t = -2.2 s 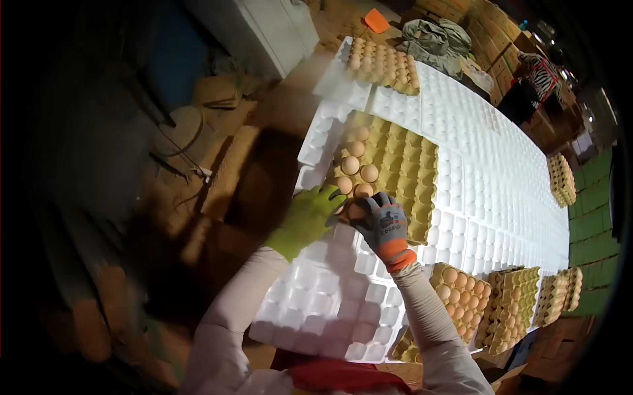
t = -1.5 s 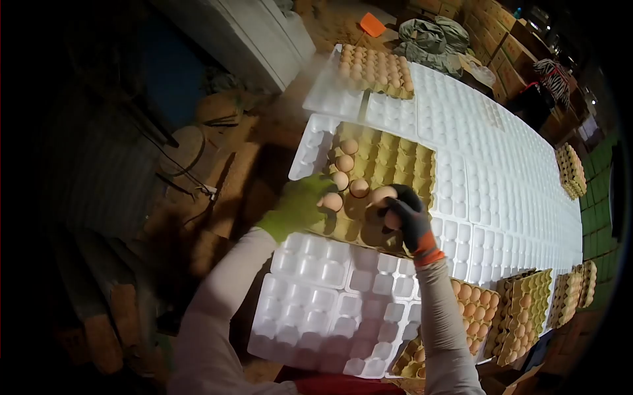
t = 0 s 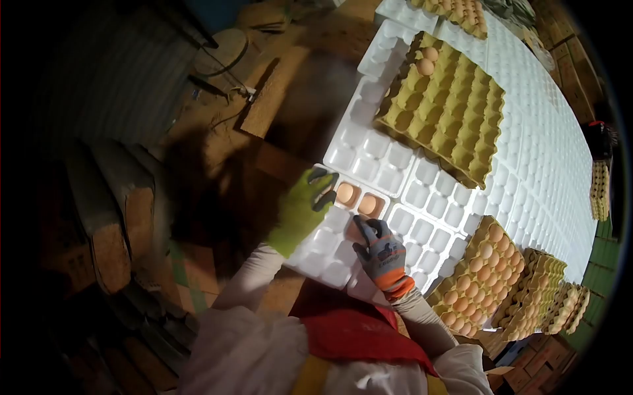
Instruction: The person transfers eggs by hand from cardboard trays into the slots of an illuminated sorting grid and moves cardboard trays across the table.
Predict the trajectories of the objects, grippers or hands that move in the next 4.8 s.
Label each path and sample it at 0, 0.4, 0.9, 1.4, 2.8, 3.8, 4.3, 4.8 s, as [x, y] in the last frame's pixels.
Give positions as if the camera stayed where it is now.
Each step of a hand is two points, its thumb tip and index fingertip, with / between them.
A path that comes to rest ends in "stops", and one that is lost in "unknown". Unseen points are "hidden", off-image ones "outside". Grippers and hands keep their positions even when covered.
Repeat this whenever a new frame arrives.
yellow cardboard egg tray: [442, 107] [442, 107] [442, 107] [442, 107] [533, 102] [566, 285] stops
yellow cardboard egg tray: hidden hidden hidden hidden [476, 133] [452, 116] [457, 117] [505, 157]
brown egg: [430, 54] [430, 54] [430, 54] [429, 49] [306, 232] stops
brown egg: [425, 67] [425, 67] [426, 69] [467, 158] [350, 252] stops
left hand: [329, 193]/[333, 174] [306, 203]/[301, 182] [389, 85]/[395, 63] [421, 54]/[421, 36] [311, 207]/[317, 186] [393, 95]/[388, 85] [430, 92]/[412, 91] [493, 145]/[475, 134]
right hand: [359, 244]/[358, 218] [332, 229]/[332, 209] [426, 72]/[436, 62] [486, 164]/[474, 146] [552, 194]/[542, 180] [499, 150]/[498, 149] [492, 129]/[493, 142] [533, 172]/[526, 174]

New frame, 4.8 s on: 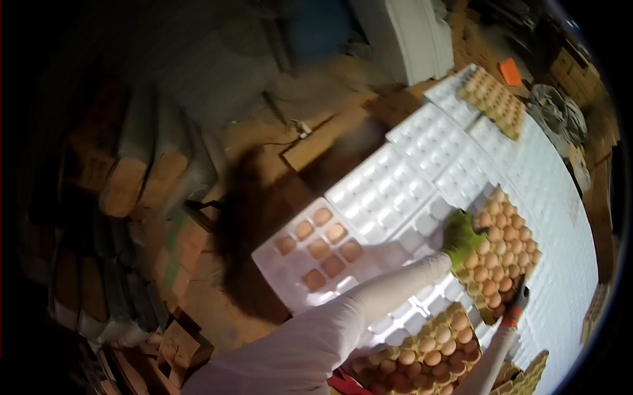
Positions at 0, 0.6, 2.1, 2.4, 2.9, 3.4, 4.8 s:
brown egg: hidden hidden hidden hidden hidden [412, 131] [426, 144]
brown egg: hidden hidden hidden [490, 259] [483, 265] [435, 174] hidden
left hand: [485, 233]/[471, 220] [473, 267]/[477, 256] [470, 242]/[472, 230] [464, 220]/[470, 203] [482, 215]/[487, 203] [407, 138]/[409, 123] [411, 130]/[412, 134]
right hand: [524, 276]/[517, 278] [470, 262]/[478, 246] [481, 282]/[489, 266] [474, 282]/[489, 263] [479, 275]/[494, 263] [431, 178]/[444, 170] [421, 151]/[431, 143]

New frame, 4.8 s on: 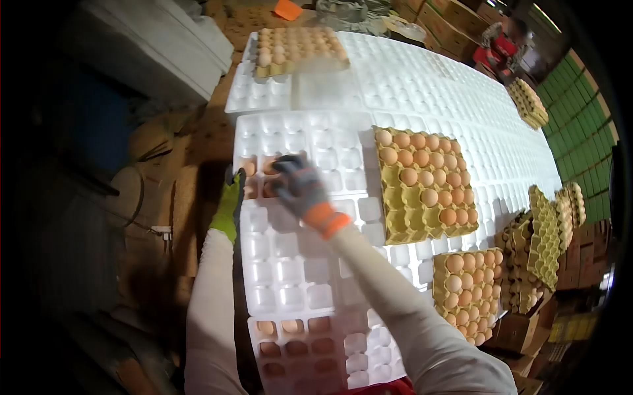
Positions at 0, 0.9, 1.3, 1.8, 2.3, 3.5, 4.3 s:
brown egg: hidden hidden hidden [430, 169] [412, 163] hidden [256, 221]
brown egg: hidden hidden hidden [438, 199] [409, 182] hidden [282, 219]
brown egg: hidden hidden hidden [433, 198] [430, 197] [285, 214] [308, 217]
left hand: [245, 169]/[249, 167] [436, 204]/[437, 188] [436, 185]/[433, 169] [437, 170]/[432, 160] [416, 164]/[412, 157] [260, 227]/[260, 217] [295, 255]/[298, 227]
right hand: [276, 186]/[278, 167] [455, 229]/[454, 211] [450, 227]/[450, 211] [458, 204]/[454, 187] [447, 199]/[445, 191] [292, 228]/[289, 211] [324, 238]/[319, 220]

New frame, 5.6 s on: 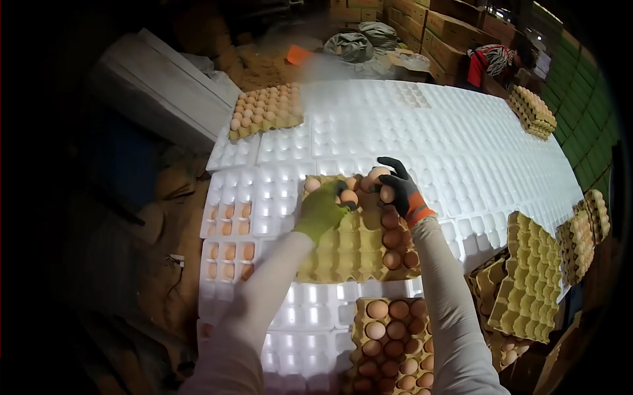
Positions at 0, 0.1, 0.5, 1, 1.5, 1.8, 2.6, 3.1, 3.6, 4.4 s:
brown egg: [348, 198] [321, 183] [282, 211] [237, 243] [228, 290] stops
brown egg: [379, 176] [369, 181] [329, 222] [270, 278] [246, 293] stops
left hand: [346, 198]/[342, 179] [315, 181]/[314, 169] [315, 184]/[313, 175] [229, 256]/[227, 235] [208, 296]/[206, 280] [207, 300]/[201, 279] [381, 279]/[390, 256] [393, 252]/[396, 238] [396, 249]/[396, 226] [391, 217]/[390, 207]
right hand: [382, 175]/[373, 168] [364, 178]/[359, 170] [353, 184]/[356, 175] [268, 288]/[262, 266] [236, 318]/[223, 302] [213, 309]/[209, 294] [411, 260]/[422, 245] [409, 234]/[407, 226] [417, 216]/[416, 209] [418, 221]/[429, 205]

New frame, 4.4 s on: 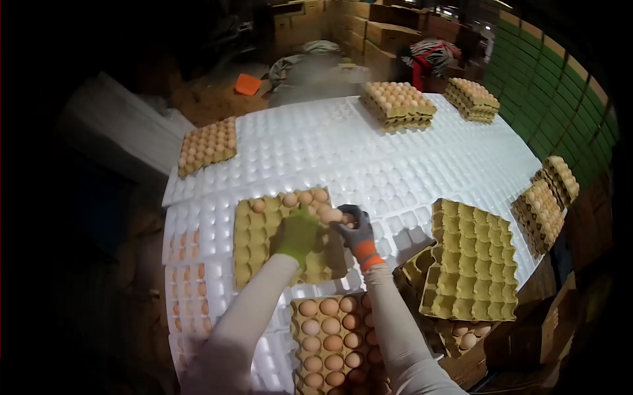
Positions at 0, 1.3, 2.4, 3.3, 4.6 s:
brown egg: hidden hidden [202, 317] [211, 249] [211, 249]
brown egg: hidden hidden [235, 319] [233, 245] [233, 245]
left hand: [313, 225]/[311, 217] [185, 393]/[182, 384] [198, 325]/[191, 307] [260, 208]/[263, 198] [285, 193]/[281, 185]
right hand: [331, 225]/[341, 209] outside/[214, 393] [222, 329]/[222, 313] [293, 187]/[292, 178] [326, 198]/[323, 188]

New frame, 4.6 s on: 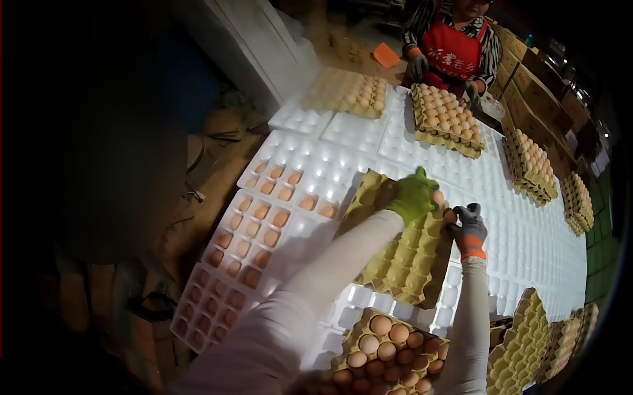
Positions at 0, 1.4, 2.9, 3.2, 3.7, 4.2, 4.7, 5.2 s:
yellow cardboard egg tray: [519, 346] [519, 346] [519, 346] [519, 346] [519, 346] [515, 358] [505, 355] [550, 356]
yellow cardboard egg tray: [398, 237] [455, 235] [478, 256] [536, 221] [532, 368] [525, 361] [516, 360] hidden
brown egg: [436, 197] [327, 187] [327, 187] hidden hidden hidden hidden hidden
brown egg: [450, 215] [346, 194] [346, 194] hidden hidden hidden hidden hidden
left hand: [436, 200]/[433, 188] [397, 251]/[397, 232] [320, 233]/[331, 221] [372, 251]/[386, 238] [449, 365]/[466, 350] [502, 363]/[510, 342] [506, 367]/[507, 349] unknown
right hand: [453, 224]/[457, 212] [495, 265]/[503, 257] [441, 248]/[452, 237] [516, 300]/[527, 291] outside outside outside unknown

